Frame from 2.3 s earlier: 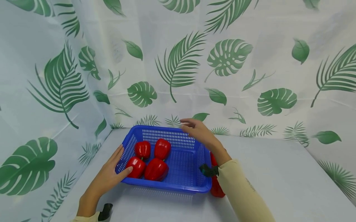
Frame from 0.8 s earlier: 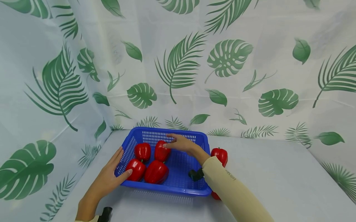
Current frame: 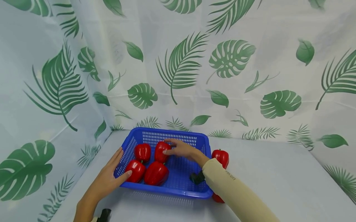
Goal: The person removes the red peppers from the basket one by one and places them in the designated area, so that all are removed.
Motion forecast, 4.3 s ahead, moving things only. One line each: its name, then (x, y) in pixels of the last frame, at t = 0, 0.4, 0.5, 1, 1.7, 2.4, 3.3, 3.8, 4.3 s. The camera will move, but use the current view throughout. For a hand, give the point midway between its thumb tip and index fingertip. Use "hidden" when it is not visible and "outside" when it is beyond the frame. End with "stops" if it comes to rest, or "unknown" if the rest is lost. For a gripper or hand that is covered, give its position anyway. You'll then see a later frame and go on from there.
red bell pepper: (162, 152) (162, 152) (162, 152) (162, 152) (162, 150) (163, 146) (180, 143) (193, 141) (209, 140)
right hand: (170, 147) (168, 147) (168, 146) (170, 148) (170, 145) (172, 140) (190, 136) (204, 136) (221, 135)

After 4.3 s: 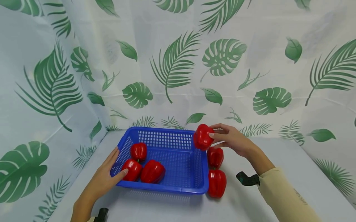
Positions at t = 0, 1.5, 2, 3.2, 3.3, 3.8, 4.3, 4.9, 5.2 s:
red bell pepper: (204, 137) (238, 149) (238, 157) (239, 164) stops
right hand: (215, 132) (248, 143) (247, 151) (246, 154) (246, 152) (246, 144) (241, 138) (232, 136) (226, 134)

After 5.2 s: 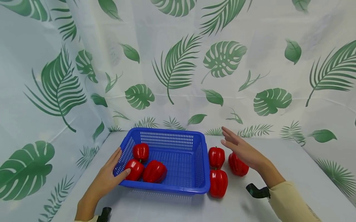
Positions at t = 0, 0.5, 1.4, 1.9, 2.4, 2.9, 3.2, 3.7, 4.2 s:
right hand: (227, 135) (216, 132) (193, 130) (181, 129) (169, 132) (162, 144) (160, 150) (161, 159) (161, 165)

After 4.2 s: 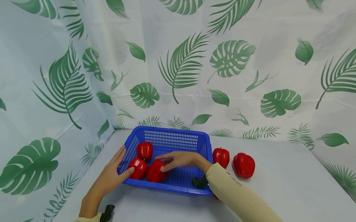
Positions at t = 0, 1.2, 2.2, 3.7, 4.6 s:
large red bell pepper: (158, 171) (157, 171) (156, 168) (191, 156) (212, 155)
right hand: (164, 165) (166, 166) (167, 161) (202, 148) (224, 150)

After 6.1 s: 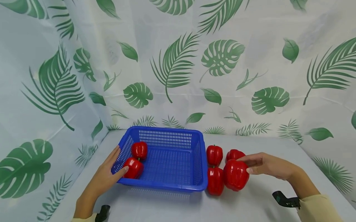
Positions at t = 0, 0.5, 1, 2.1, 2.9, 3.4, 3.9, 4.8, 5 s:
large red bell pepper: (236, 175) (237, 183) (241, 187) (236, 186) stops
right hand: (246, 166) (247, 173) (249, 177) (245, 154) (229, 130) (213, 122) (199, 118) (172, 123) (167, 125)

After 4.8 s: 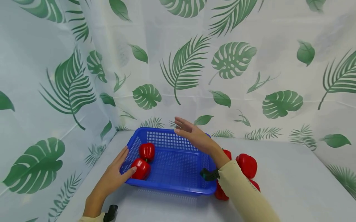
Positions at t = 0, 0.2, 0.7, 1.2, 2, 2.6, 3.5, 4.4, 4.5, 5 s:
right hand: (181, 125) (175, 126) (165, 131) (159, 132) (154, 139) (153, 144) (153, 148) stops

